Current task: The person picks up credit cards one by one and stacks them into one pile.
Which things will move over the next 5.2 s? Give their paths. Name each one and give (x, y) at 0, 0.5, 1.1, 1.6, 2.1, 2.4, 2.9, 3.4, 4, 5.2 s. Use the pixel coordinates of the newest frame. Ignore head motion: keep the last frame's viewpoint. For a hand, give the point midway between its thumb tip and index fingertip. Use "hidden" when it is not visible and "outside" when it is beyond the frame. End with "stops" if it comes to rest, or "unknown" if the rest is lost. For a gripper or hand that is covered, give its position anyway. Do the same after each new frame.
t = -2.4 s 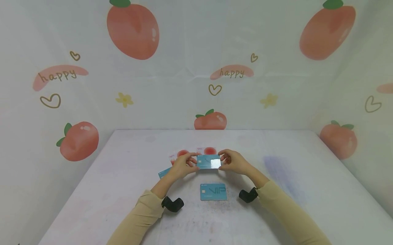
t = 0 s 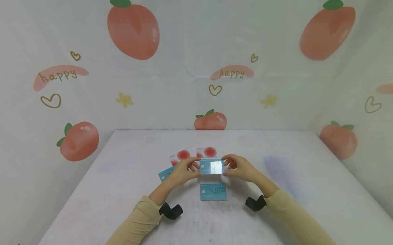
blue VIP card: (212, 167) (213, 169) (213, 170) (214, 171) (214, 174) (214, 175) (214, 177) (214, 179) (213, 182) (213, 187)
left hand: (199, 168) (200, 169) (201, 170) (201, 172) (201, 175) (201, 176) (201, 178) (201, 181) (200, 184) (200, 189)
right hand: (221, 168) (222, 170) (222, 171) (223, 173) (223, 175) (223, 176) (223, 179) (223, 181) (223, 184) (223, 189)

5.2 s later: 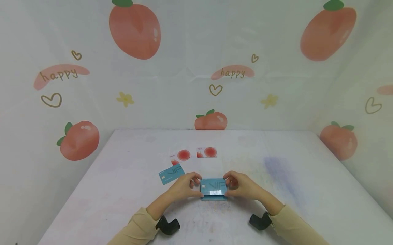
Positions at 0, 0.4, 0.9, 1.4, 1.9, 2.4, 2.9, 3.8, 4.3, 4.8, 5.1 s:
left hand: (201, 189) (201, 191) (201, 192) (201, 193) (201, 194) (201, 194) (201, 194) (201, 193) (199, 190) (197, 186) (194, 178)
right hand: (223, 188) (223, 190) (223, 192) (223, 192) (223, 193) (223, 194) (223, 194) (223, 194) (223, 193) (223, 184) (222, 177)

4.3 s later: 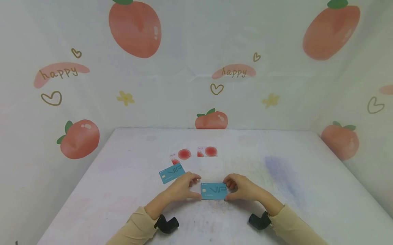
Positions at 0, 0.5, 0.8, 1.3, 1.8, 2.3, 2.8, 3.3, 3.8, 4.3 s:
left hand: (199, 190) (198, 185) (195, 177) (190, 161) (194, 155) (196, 152) stops
right hand: (223, 193) (223, 184) (222, 177) (220, 164) (217, 155) (214, 152) stops

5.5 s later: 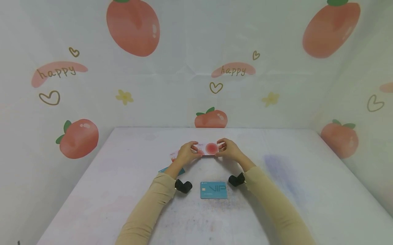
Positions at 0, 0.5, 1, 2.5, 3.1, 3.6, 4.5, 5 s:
white card with red circles: (208, 149) (209, 150) (209, 152) (209, 157) (210, 160) (210, 162) (211, 165) (212, 166)
left hand: (198, 150) (199, 151) (198, 152) (199, 159) (199, 161) (199, 164) (200, 166) (200, 168)
right hand: (215, 150) (217, 150) (217, 152) (218, 158) (218, 160) (219, 162) (220, 165) (220, 167)

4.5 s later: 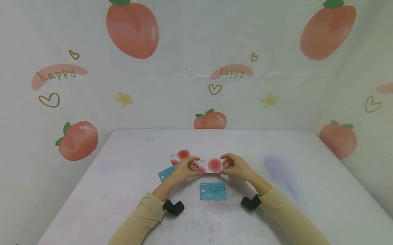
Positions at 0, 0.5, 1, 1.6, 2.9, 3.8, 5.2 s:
white card with red circles: (211, 166) (211, 168) (211, 170) (212, 172) (213, 178) (213, 181) (212, 188)
left hand: (199, 168) (199, 170) (200, 172) (200, 174) (200, 179) (200, 182) (200, 189)
right hand: (219, 166) (219, 168) (220, 171) (220, 174) (222, 179) (223, 183) (223, 190)

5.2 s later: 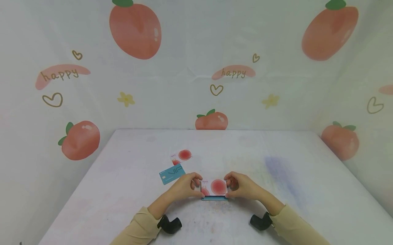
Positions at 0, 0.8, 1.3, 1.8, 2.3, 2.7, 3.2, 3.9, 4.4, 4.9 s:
left hand: (201, 189) (201, 193) (201, 194) (201, 194) (201, 194) (201, 194) (201, 194) (189, 187) (172, 180) (159, 178)
right hand: (224, 190) (225, 194) (225, 194) (224, 195) (224, 195) (224, 195) (224, 194) (220, 184) (206, 175) (188, 170)

